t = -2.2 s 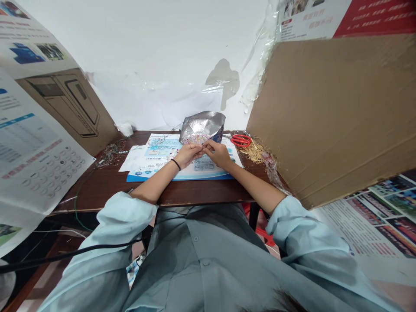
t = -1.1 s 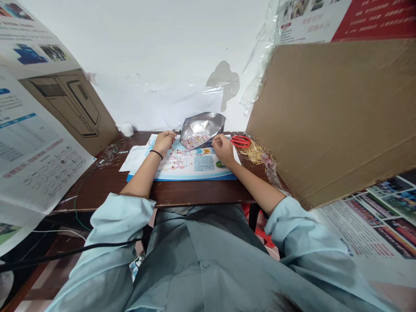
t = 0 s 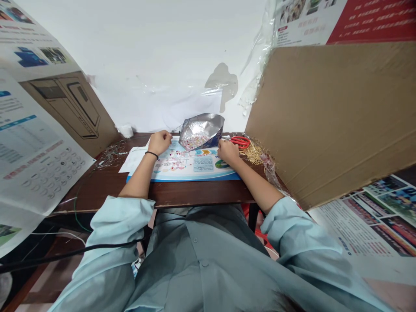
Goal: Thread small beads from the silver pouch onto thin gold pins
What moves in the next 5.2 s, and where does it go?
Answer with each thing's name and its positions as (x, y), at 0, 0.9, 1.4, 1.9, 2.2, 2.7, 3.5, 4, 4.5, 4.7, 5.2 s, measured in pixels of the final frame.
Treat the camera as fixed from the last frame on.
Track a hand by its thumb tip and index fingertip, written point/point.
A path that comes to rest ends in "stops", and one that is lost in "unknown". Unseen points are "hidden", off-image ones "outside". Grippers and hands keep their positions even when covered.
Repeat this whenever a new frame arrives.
thin beading pin: (219, 142) (207, 147) (209, 143) (199, 150) (201, 151) (201, 153) (200, 154) (199, 155) (200, 154) (203, 149) (203, 148)
left hand: (169, 136)/(171, 140) (197, 147)/(195, 151) (195, 146)/(194, 151) unknown
right hand: (221, 149)/(217, 147) (207, 146)/(214, 151) (204, 141)/(212, 151) (201, 152)/(205, 151) (202, 154)/(203, 155) (201, 155)/(203, 156) (200, 156)/(202, 158) (200, 156)/(201, 159) (201, 155)/(202, 158) (203, 151)/(204, 154) (206, 147)/(205, 151)

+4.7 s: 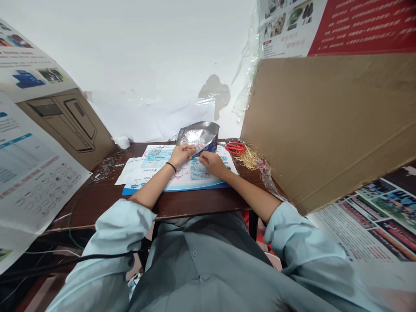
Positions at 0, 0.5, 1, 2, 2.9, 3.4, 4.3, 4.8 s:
left hand: (196, 150)/(196, 150) (196, 154)/(196, 153) stops

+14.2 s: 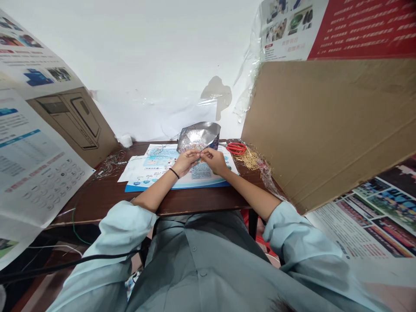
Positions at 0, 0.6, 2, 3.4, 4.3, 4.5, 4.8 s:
thin beading pin: (200, 153) (200, 155) (199, 155) (203, 153) (211, 152) (214, 152) (198, 154)
left hand: (203, 155)/(199, 154) (204, 157)/(200, 155) (203, 154)/(198, 155) (187, 161)/(186, 162) (188, 160)/(189, 162) (198, 155)/(196, 156) (200, 155)/(200, 153)
right hand: (200, 155)/(201, 156) (197, 156)/(200, 156) (196, 155)/(201, 158) (203, 152)/(205, 156) (214, 154)/(212, 154) (217, 154)/(213, 154) (203, 156)/(199, 156)

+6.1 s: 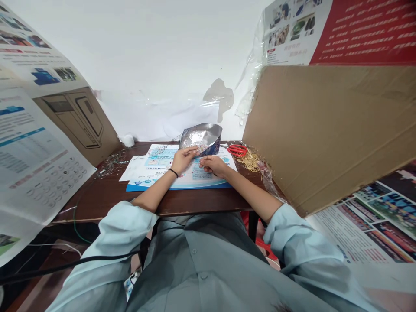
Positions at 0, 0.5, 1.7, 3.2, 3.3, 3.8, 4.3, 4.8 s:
left hand: (198, 152)/(199, 149) (196, 159)/(196, 162) (194, 158)/(191, 159) (194, 156)/(190, 155) (194, 157)/(190, 157) (194, 158)/(192, 157) (191, 152)/(191, 149) (189, 153)/(191, 148)

